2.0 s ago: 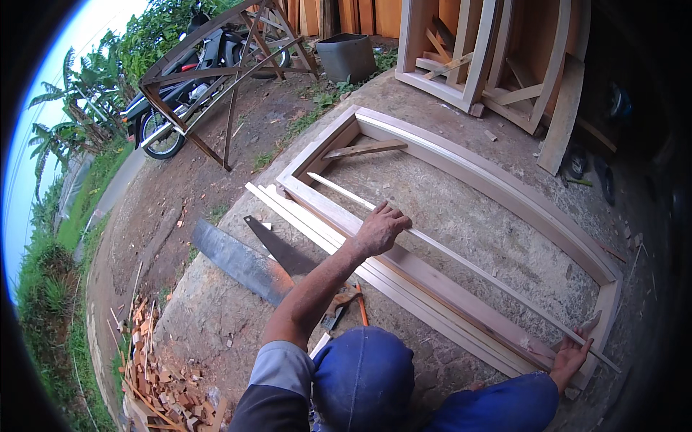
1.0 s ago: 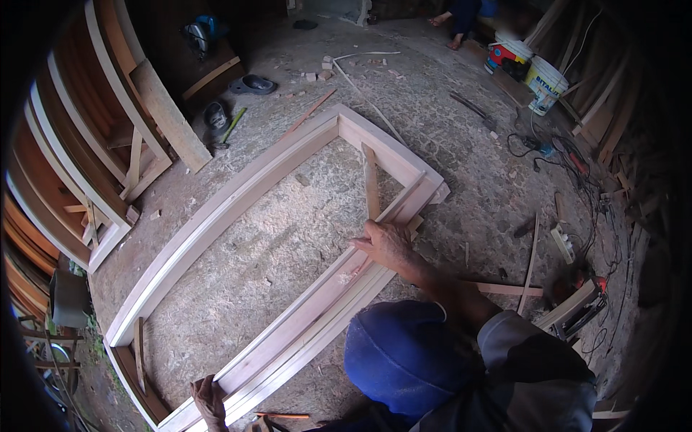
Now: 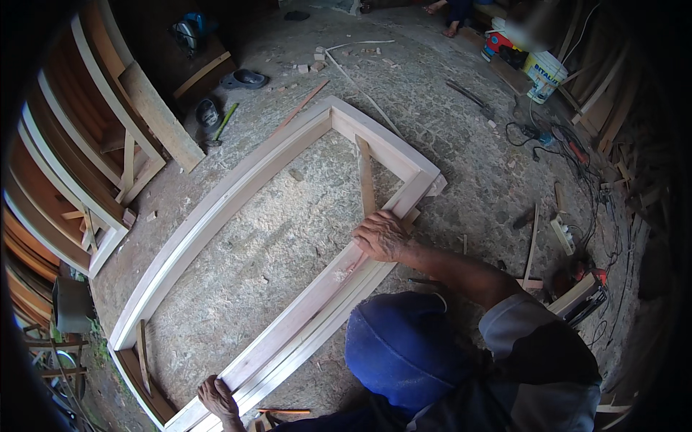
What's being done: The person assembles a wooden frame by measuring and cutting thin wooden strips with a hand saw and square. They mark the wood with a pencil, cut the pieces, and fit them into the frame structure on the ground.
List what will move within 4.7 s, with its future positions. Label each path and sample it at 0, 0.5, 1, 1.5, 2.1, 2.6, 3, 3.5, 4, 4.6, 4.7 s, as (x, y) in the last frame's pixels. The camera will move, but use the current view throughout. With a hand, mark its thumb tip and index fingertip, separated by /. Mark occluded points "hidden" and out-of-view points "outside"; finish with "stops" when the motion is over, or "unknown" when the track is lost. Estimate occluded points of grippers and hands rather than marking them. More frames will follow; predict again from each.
long thin wooden strip: (305, 294) (301, 298) (299, 299) (270, 289) stops
left hand: (218, 380)/(217, 379) (217, 378)/(218, 379) (206, 373)/(218, 379) (210, 375)/(221, 382) (208, 376)/(219, 383) (212, 374)/(220, 382) (213, 364)/(221, 369) (213, 362)/(221, 366) (245, 354)/(241, 339) (189, 365)/(192, 345) (188, 353)/(193, 332)
right hand: (357, 242)/(358, 235) (359, 239)/(360, 235) (353, 241)/(360, 237) (306, 163)/(306, 139) (287, 173)/(284, 145) (291, 171)/(283, 146) (279, 212)/(256, 201) (236, 314)/(218, 313) (257, 366)/(247, 365) (230, 367)/(229, 362) (226, 367)/(222, 362)

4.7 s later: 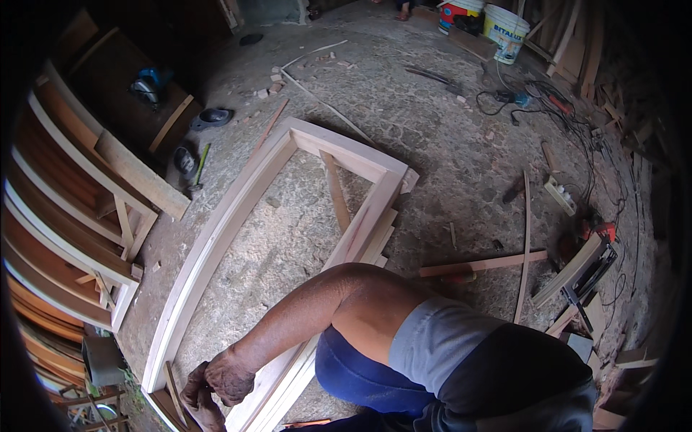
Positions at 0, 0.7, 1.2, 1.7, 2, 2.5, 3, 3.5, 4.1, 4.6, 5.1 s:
short thin wooden strip: outside outside outside outside outside outside outside outside outside (316, 145) (325, 134)
left hand: (203, 384)/(205, 365) (263, 344)/(269, 323) (263, 342)/(268, 329) (247, 358)/(245, 347) (244, 372)/(240, 362) (315, 418)/(311, 414) (358, 406)/(353, 403) outside (283, 419)/(265, 409) (263, 369)/(245, 362) (260, 372)/(244, 367)
right hand: (240, 391)/(236, 387) (405, 295)/(396, 285) (520, 269)/(528, 266) (508, 246)/(517, 229) (415, 226)/(406, 209) (345, 263)/(333, 263) (336, 270)/(324, 272) (252, 318)/(246, 332) (281, 413)/(247, 415) (387, 189)/(379, 166) (358, 155)/(359, 142)

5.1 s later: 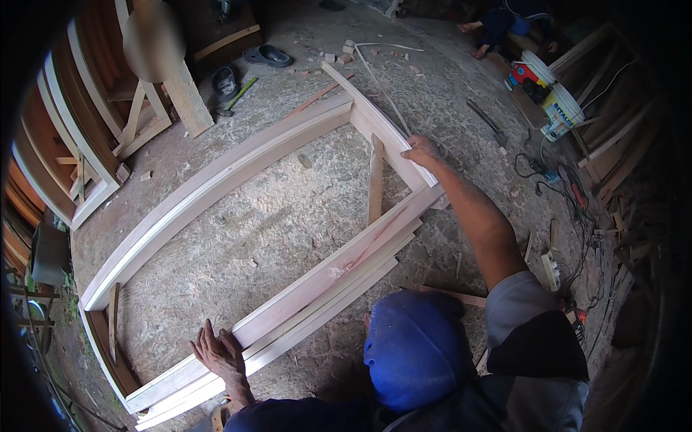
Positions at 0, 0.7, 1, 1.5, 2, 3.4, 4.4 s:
short thin wooden strip: (386, 122) (313, 119) (212, 207) (212, 382) (217, 393) outside outside
metal try square: (257, 424) (257, 424) (257, 424) (257, 424) (257, 424) (261, 424) outside
orange pencil: (247, 401) (247, 401) (247, 401) (247, 401) (247, 401) (267, 421) (171, 413)
left hand: (222, 332)/(206, 321) (227, 331)/(210, 320) (228, 335)/(209, 322) (242, 357)/(220, 340) (242, 380)/(203, 364) outside outside
right hand: (403, 156)/(407, 144) (363, 164)/(365, 161) (313, 231)/(312, 221) (271, 309)/(261, 293) (219, 368)/(215, 354) (277, 405)/(263, 413) (185, 424)/(180, 415)

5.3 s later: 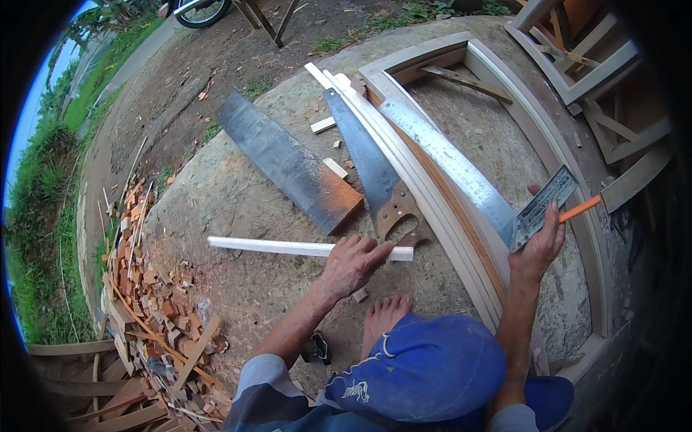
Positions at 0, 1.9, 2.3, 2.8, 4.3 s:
short thin wooden strip: (308, 249) (409, 316) (412, 314) (408, 314) (407, 317)
metal try square: (519, 235) (473, 257) (473, 253) (471, 254) (465, 258)
orange pencil: (569, 214) (518, 238) (516, 236) (520, 232) (550, 230)
left hand: (377, 264)/(389, 246) (443, 256)/(453, 267) (441, 252)/(453, 263) (449, 261)/(449, 272) (454, 270)/(450, 276)
right hand: (556, 204)/(545, 185) (498, 261)/(500, 250) (502, 254)/(505, 246) (503, 255)/(507, 244) (496, 256)/(491, 241)

